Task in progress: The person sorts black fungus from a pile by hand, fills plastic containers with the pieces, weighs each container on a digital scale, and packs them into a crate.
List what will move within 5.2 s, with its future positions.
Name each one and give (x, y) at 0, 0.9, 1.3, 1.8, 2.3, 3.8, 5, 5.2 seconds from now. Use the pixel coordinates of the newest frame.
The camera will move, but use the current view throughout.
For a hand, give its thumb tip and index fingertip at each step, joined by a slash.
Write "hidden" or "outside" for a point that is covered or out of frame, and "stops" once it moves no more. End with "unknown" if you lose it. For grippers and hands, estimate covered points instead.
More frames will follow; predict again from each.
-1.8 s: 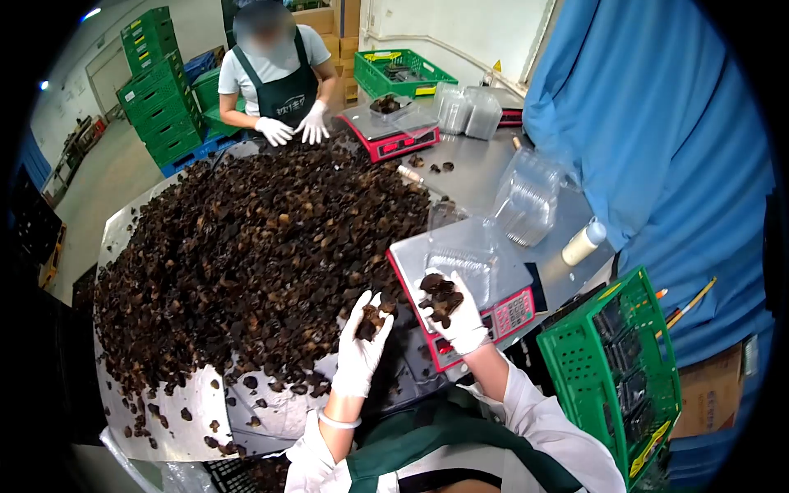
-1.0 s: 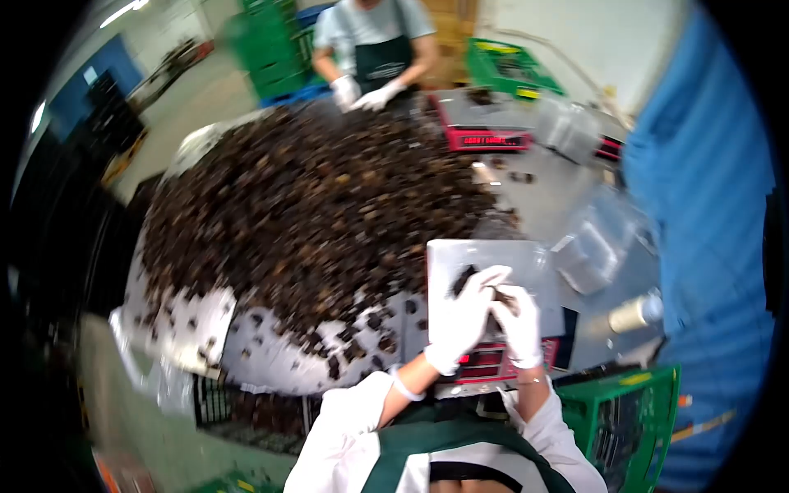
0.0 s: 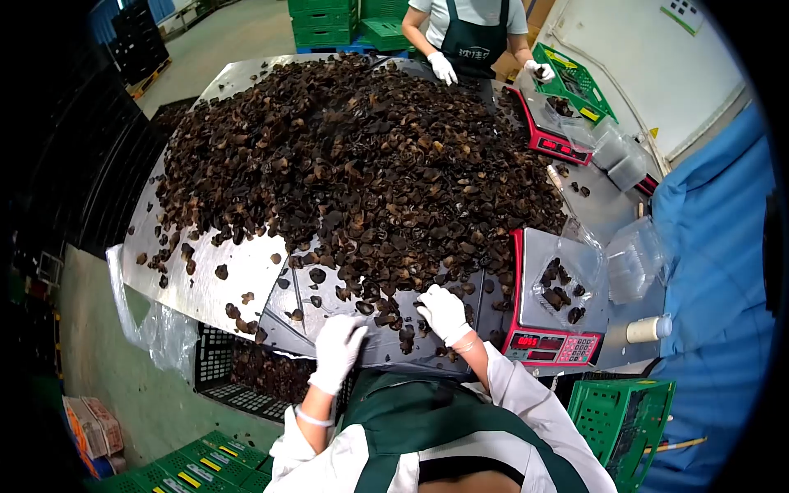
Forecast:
handful of black fungus: hidden (485, 327) (463, 323) (453, 331) (451, 320) (431, 314) (354, 311) (352, 315)
left hand: (365, 332)/(359, 321) (358, 314)/(365, 318) (408, 354)/(409, 341) (382, 335)/(388, 327) (328, 353)/(332, 349) (357, 317)/(354, 308) (347, 316)/(352, 311) (346, 317)/(345, 312)
right hand: (419, 308)/(425, 301) (491, 317)/(482, 312) (455, 319)/(461, 312) (451, 318)/(448, 314) (446, 321)/(444, 308) (421, 315)/(416, 305) (386, 294)/(387, 288) (375, 294)/(381, 281)

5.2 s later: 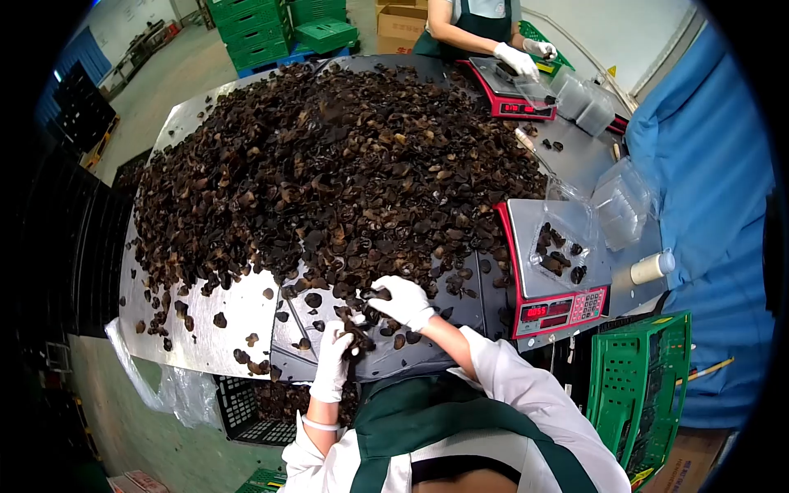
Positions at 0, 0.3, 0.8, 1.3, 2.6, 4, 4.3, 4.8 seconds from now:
handful of black fungus: (357, 330) (361, 340) (447, 289) (573, 245) (567, 254) hidden hidden hidden
left hand: (351, 336)/(349, 331) (354, 343)/(345, 340) (443, 290)/(436, 283) (572, 231)/(568, 233) (279, 386)/(273, 379) (392, 338)/(383, 326) (375, 332)/(371, 331) (327, 347)/(322, 352)
right hand: (373, 304)/(376, 290) (378, 312)/(378, 304) (457, 287)/(456, 273) (585, 247)/(589, 231) (579, 282)/(579, 283) (431, 305)/(422, 301) (439, 297)/(424, 296) (431, 302)/(419, 312)

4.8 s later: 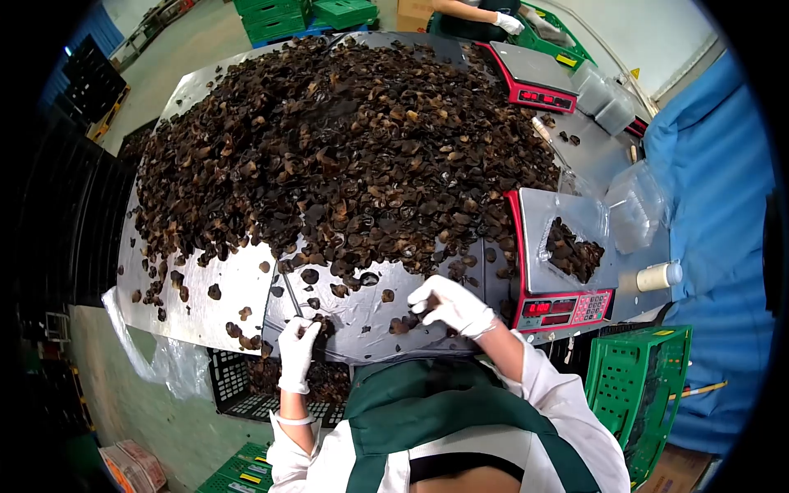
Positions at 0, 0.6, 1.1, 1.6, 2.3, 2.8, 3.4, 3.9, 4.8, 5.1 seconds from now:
handful of black fungus: (428, 304) (444, 319) (547, 270) hidden hidden hidden hidden hidden hidden hidden
left hand: (320, 326)/(315, 331) (361, 335)/(355, 333) (414, 332)/(407, 303) (378, 349)/(381, 340) (367, 259)/(360, 243) (397, 266)/(405, 253) (375, 333)/(384, 322) (322, 358)/(321, 347) (379, 338)/(385, 325) (403, 341)/(408, 321)
right hand: (431, 288)/(418, 298) (427, 334)/(435, 309) (531, 266)/(530, 267) (470, 331)/(471, 294) (436, 236)/(443, 195) (431, 255)/(418, 224) (430, 299)/(424, 262) (414, 359)/(401, 339) (463, 334)/(462, 319) (444, 317)/(438, 297)

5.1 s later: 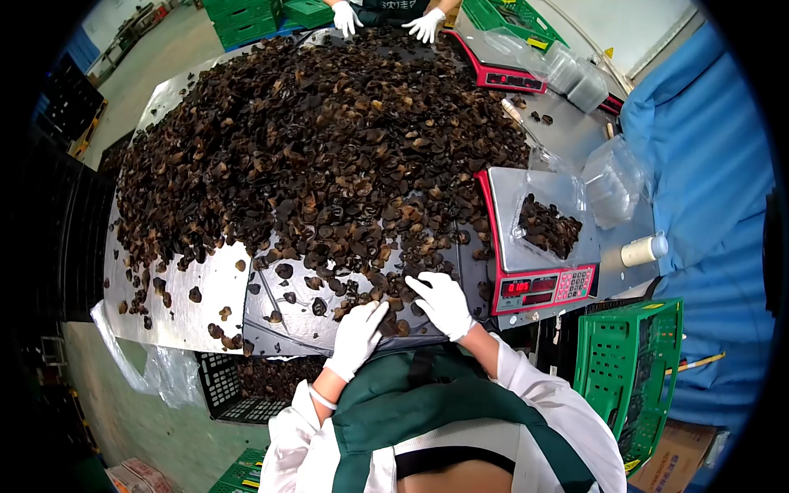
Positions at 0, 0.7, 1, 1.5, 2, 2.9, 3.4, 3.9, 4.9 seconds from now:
handful of black fungus: hidden (468, 303) (453, 303) (450, 315) (417, 312) (389, 293) (434, 295) (419, 327) (408, 303)
left hand: (380, 329)/(383, 309) (348, 324)/(351, 310) (363, 321)/(363, 320) (376, 336)/(376, 335) (367, 339)/(366, 335) (336, 323)/(332, 314) (300, 336)/(293, 325) (319, 314)/(309, 300) (317, 315)/(320, 311)
right hand: (419, 302)/(412, 282) (461, 292)/(456, 290) (449, 306)/(449, 294) (443, 304)/(438, 301) (406, 312)/(403, 305) (376, 299)/(374, 284) (424, 294)/(418, 290) (408, 332)/(403, 324) (396, 306)/(391, 293)

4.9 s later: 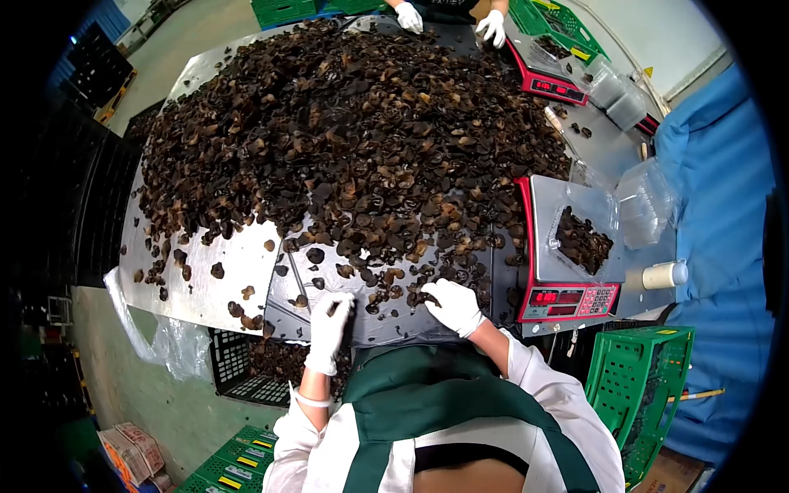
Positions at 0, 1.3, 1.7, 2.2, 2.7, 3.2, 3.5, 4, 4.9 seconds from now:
clear plastic clamshell container: (586, 232) (586, 232) (586, 232) (586, 232) (586, 232) (583, 242) (576, 248) (676, 304) hidden
handful of black fungus: (438, 301) (453, 303) (456, 269) (595, 241) (587, 244) hidden hidden hidden hidden
left hand: (346, 304)/(349, 300) (347, 220)/(339, 218) (458, 274)/(457, 270) (599, 223)/(600, 210) (519, 225)/(519, 217) (550, 243)/(545, 231) (545, 262)/(545, 255) (624, 304)/(629, 287) (549, 338)/(546, 326)
right hand: (426, 302)/(423, 289) (466, 300)/(444, 275) (452, 263)/(450, 249) (592, 250)/(607, 225) (643, 252)/(637, 238) (613, 266)/(622, 252) (599, 283)/(594, 283) (688, 341)/(686, 336) (650, 228)/(653, 223)

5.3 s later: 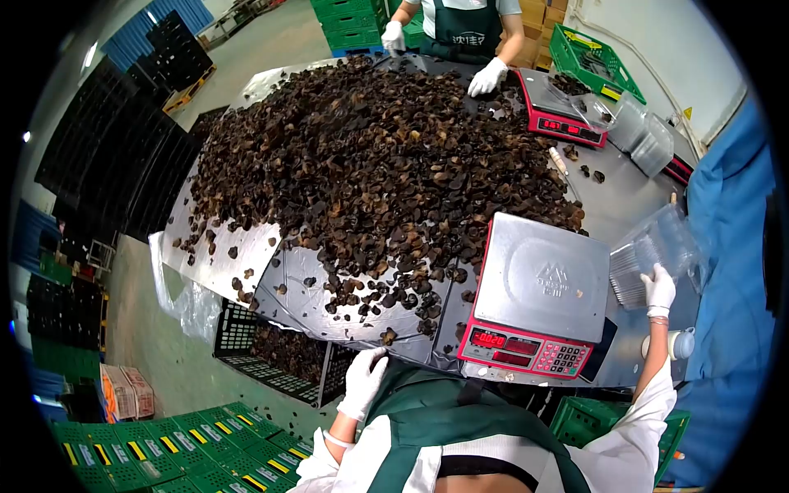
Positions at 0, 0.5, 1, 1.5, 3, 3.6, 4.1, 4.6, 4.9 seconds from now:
clear plastic clamshell container: (635, 269) (551, 277) stops
left hand: (387, 361)/(384, 351) (386, 340)/(394, 326) (319, 289)/(315, 280) (332, 282)/(337, 282) (381, 265)/(383, 246) (366, 301)/(375, 283) (339, 326)/(349, 312) (323, 327)/(326, 317) (339, 283)/(338, 273)
right hand: (645, 274)/(654, 274) (545, 341)/(552, 325) (417, 340)/(446, 301) (332, 323)/(348, 288) (390, 282)/(394, 243) (382, 311)/(389, 275) (398, 326)/(397, 305) (363, 338)/(364, 316) (368, 257)/(372, 249)

